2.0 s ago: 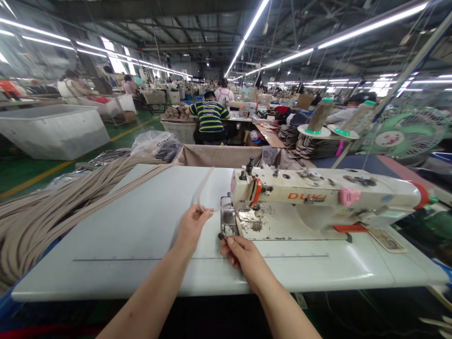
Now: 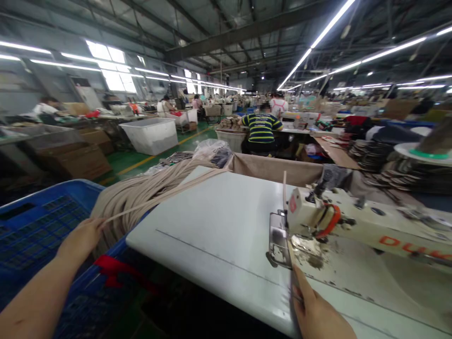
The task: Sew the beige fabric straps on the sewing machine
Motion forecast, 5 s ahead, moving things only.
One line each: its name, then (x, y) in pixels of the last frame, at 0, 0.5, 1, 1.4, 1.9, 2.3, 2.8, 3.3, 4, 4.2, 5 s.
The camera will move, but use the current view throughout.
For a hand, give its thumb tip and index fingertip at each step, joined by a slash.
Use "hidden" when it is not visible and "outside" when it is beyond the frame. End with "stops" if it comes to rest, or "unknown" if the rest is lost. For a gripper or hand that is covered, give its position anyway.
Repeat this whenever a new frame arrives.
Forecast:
beige fabric strap: (159, 199) (155, 201) (186, 193) stops
beige fabric strap: (291, 252) (291, 254) (290, 255) (292, 262) (296, 278) (299, 293) (293, 274) (292, 253) (287, 240) (286, 239) hidden
small thread snips: hidden hidden hidden hidden (298, 303) (330, 293) hidden hidden hidden hidden hidden
left hand: (106, 222)/(109, 226) (101, 254)/(92, 264) (145, 218)/(149, 215) (259, 269)/(264, 251) (288, 290)/(293, 263) (293, 294)/(297, 263) (297, 294)/(294, 257) (295, 284)/(296, 258) (290, 264)/(293, 247) (288, 263)/(293, 247) unknown

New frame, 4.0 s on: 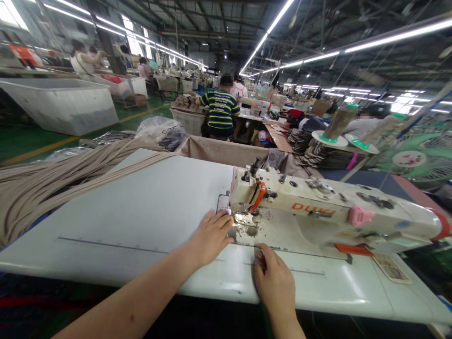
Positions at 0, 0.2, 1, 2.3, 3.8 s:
beige fabric strap: (232, 217) (231, 216) hidden (211, 191) (228, 269)
right hand: (263, 260)/(258, 245) (263, 259)/(258, 244) (264, 260)/(259, 248) (264, 261)/(259, 250) outside

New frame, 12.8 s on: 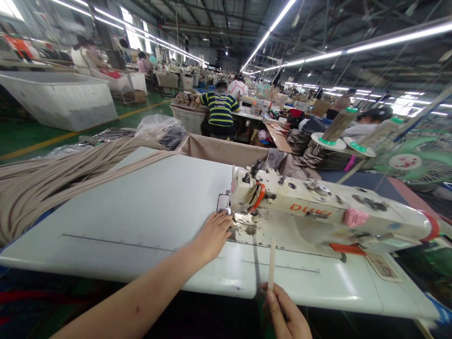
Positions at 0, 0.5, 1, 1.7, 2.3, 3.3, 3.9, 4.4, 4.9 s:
beige fabric strap: (232, 218) (229, 200) hidden hidden hidden (227, 176) stops
beige fabric strap: (271, 273) (235, 255) (234, 241) (233, 236) (234, 234) (235, 257) stops
small thread snips: hidden (241, 271) (240, 259) (239, 255) (238, 253) hidden hidden hidden hidden
left hand: (227, 231)/(234, 227) (228, 203)/(234, 197) (230, 201)/(236, 192) (230, 197)/(235, 196) (229, 197)/(232, 197) (232, 193)/(229, 194) stops
right hand: (266, 292)/(261, 285) (238, 268)/(234, 246) (236, 253)/(233, 239) (236, 250)/(233, 236) (236, 248)/(234, 234) (245, 225)/(233, 215) (241, 220)/(234, 216) (241, 222)/(231, 216) (240, 223)/(238, 218)

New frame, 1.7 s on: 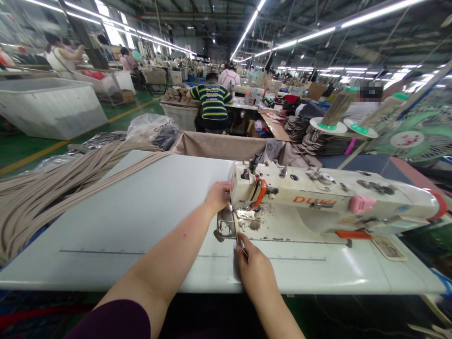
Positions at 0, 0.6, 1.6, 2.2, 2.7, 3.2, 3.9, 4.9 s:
beige fabric strap: (237, 234) (237, 231) (241, 254) stops
small thread snips: (244, 251) (243, 250) hidden hidden hidden hidden hidden (247, 218)
right hand: (241, 247)/(237, 234) (241, 245)/(238, 231) (248, 223)/(235, 213) (243, 218)/(236, 214) (243, 221)/(233, 214) (242, 221)/(240, 216) (239, 241)/(237, 237) (232, 208)/(242, 217)

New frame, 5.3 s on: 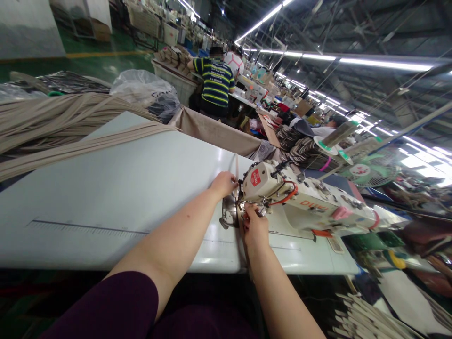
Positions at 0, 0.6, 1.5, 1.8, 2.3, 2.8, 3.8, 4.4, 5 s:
beige fabric strap: (236, 166) (237, 165) (237, 166) (238, 166) (238, 166) (232, 163) (230, 161) (225, 156) (200, 166)
beige fabric strap: (244, 240) (244, 240) (244, 240) (244, 240) (244, 240) (244, 240) (241, 221) stops
small thread snips: (258, 212) (262, 215) (283, 250) (305, 280) hidden hidden hidden hidden hidden
left hand: (236, 184)/(235, 183) (236, 183)/(235, 183) (234, 181)/(234, 183) (235, 187)/(238, 187) (236, 191)/(239, 189) (236, 179)/(233, 180) (237, 179)/(232, 178) (229, 169)/(225, 170) (204, 192)/(195, 192)
right hand: (245, 201)/(250, 211) (247, 205)/(250, 211) (267, 238)/(264, 237) (288, 265)/(286, 264) unknown

